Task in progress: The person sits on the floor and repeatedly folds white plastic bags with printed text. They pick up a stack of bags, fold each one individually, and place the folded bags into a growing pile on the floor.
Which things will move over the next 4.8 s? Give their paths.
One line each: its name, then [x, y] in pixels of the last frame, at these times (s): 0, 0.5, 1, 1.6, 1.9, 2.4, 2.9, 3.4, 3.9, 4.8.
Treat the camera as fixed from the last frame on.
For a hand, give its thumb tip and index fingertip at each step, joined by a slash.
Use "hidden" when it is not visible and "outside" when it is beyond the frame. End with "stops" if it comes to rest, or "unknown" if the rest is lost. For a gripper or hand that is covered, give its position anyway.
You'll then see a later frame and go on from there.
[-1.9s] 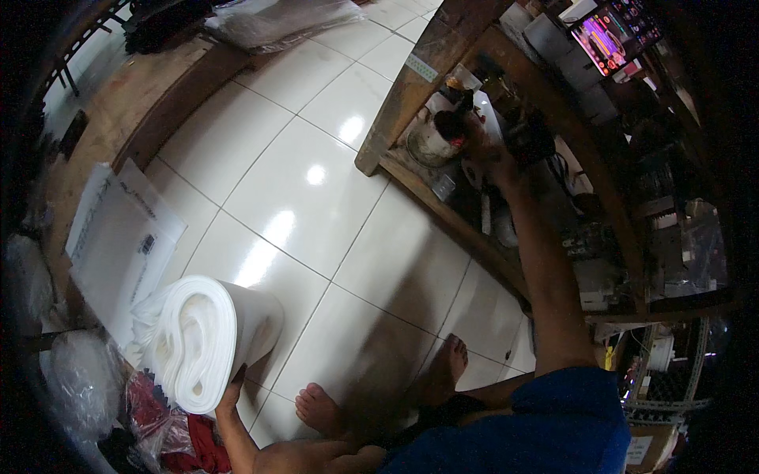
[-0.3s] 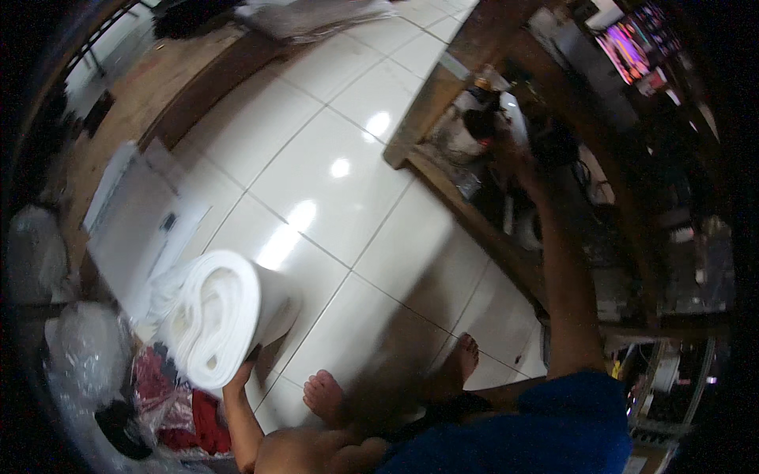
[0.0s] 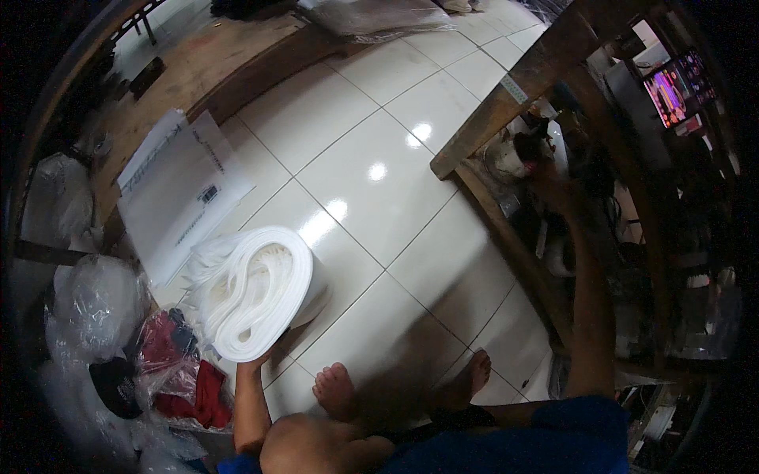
rolled bundle of white plastic bags: [256, 292] [279, 283] [293, 271] [299, 270] [300, 268] [299, 269] [298, 270] [324, 288] [399, 237] [375, 246]
rubber band: hidden hidden [455, 256] [415, 262] [420, 273] [395, 301] [391, 256] [301, 280] [301, 308] [323, 300]
left hand: [279, 323]/[265, 303] [289, 316]/[281, 300] [297, 315]/[292, 293] [300, 314]/[295, 287] [300, 313]/[297, 287] [299, 317]/[297, 291] [300, 320]/[299, 293] [316, 316]/[291, 259] [360, 306]/[352, 262] [351, 286]/[334, 252]
right hand: [552, 183]/[558, 177] [572, 204]/[577, 194] [460, 266]/[472, 264] [414, 279]/[421, 274] [414, 289]/[421, 285] [399, 296]/[412, 295] [389, 283]/[378, 235] [358, 322]/[277, 267] [332, 335]/[289, 266] [317, 363]/[309, 335]

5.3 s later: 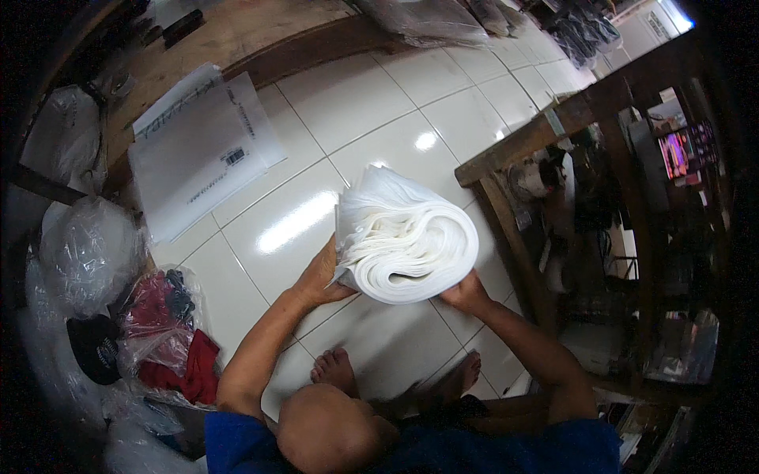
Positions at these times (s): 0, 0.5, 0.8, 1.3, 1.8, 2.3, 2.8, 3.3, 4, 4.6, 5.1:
rolled bundle of white plastic bags: [406, 239] [350, 166] [334, 67] [352, 20] [351, 27] [351, 27] hidden hidden hidden hidden hidden
rubber band: [349, 225] [355, 169] [341, 62] hidden hidden hidden hidden hidden hidden hidden hidden
left hand: [369, 285]/[364, 230] [334, 168]/[329, 166] [318, 68]/[322, 78] [343, 13]/[334, 26] [345, 62]/[333, 55] [159, 103]/[163, 91] unknown
right hand: [429, 285]/[431, 259] [385, 161]/[381, 170] [419, 181]/[419, 174] [400, 212]/[396, 216] [416, 188]/[413, 191] unknown

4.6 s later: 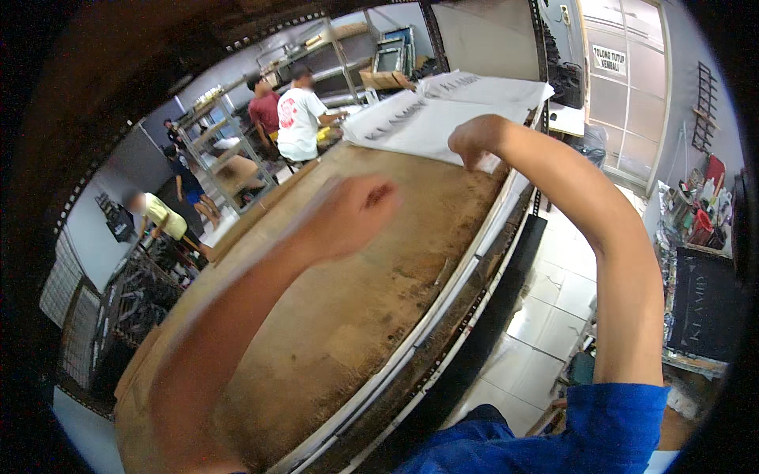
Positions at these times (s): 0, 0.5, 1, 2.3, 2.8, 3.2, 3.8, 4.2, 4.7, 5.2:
stack of white KLAMBY plastic bags: [421, 128] [423, 124] [438, 120] [487, 159] [488, 120] [490, 82] [494, 107] [504, 90] [501, 86] [496, 84]
left hand: [397, 200]/[387, 200] [447, 138]/[432, 145] [426, 130]/[425, 130] [407, 164]/[381, 153] [413, 117]/[389, 97] [435, 56]/[429, 37] [458, 82]/[454, 60] [508, 120]/[516, 104] [500, 124]/[514, 108] [502, 94]/[494, 94]
right hand: [475, 170]/[477, 157] [469, 158]/[466, 152] [494, 109]/[499, 101] [539, 110]/[526, 104] [539, 78]/[525, 71] [543, 63]/[538, 58] [532, 94]/[528, 90] [536, 88]/[535, 87] [547, 109]/[525, 99] [537, 104]/[519, 91]

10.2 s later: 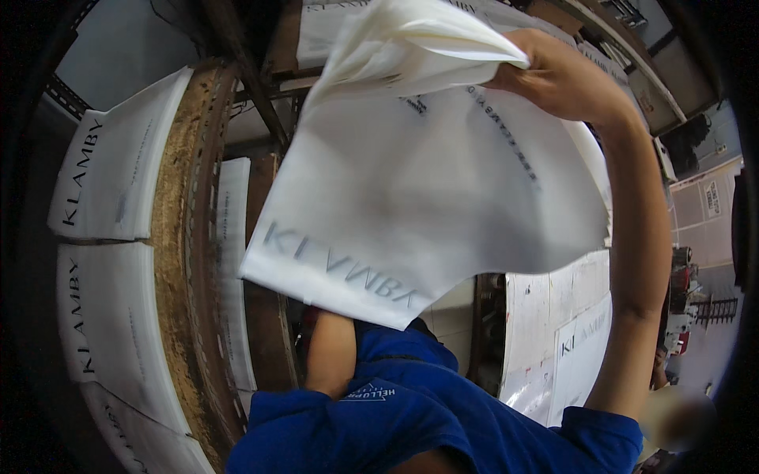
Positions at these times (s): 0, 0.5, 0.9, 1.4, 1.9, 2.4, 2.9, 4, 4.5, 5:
stack of white KLAMBY plastic bags: [421, 178] [416, 241] [414, 270] [409, 280] [412, 276] [409, 276] [409, 276] [398, 279] [397, 276] [417, 273]
left hand: [300, 237]/[329, 219] [323, 295]/[346, 265] [366, 278]/[363, 271] [372, 276]/[368, 271] [389, 282]/[365, 270] [382, 283]/[363, 270] [386, 281]/[364, 274] [389, 285]/[376, 278] [397, 282]/[376, 270] [410, 283]/[406, 270]
right hand: [474, 85]/[466, 75] [453, 187]/[455, 180] [445, 244]/[444, 240] [445, 266]/[445, 267] [443, 269]/[448, 263] [442, 271]/[447, 264] [442, 271]/[443, 266] [416, 280]/[419, 272] [409, 274]/[411, 268] [440, 282]/[437, 264]

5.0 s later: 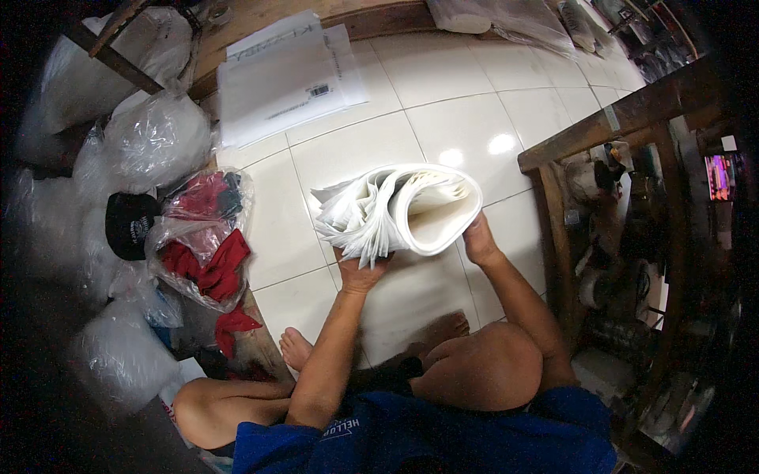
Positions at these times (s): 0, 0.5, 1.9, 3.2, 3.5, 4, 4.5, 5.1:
stack of white KLAMBY plastic bags: [401, 213] [415, 191] [415, 190] [391, 198] [391, 200] [414, 192] [386, 226] [385, 224]
left hand: [395, 247]/[377, 219] [391, 247]/[375, 213] [384, 243]/[380, 210] [382, 235]/[381, 214] [388, 231]/[386, 210] [402, 235]/[391, 211] [340, 230]/[318, 219] [341, 232]/[315, 217]
right hand: [472, 217]/[446, 174] [327, 281]/[307, 174] [329, 282]/[303, 154] [354, 189]/[361, 73] [357, 194]/[368, 78] [412, 242]/[429, 218] [435, 213]/[443, 202] [417, 237]/[412, 229]

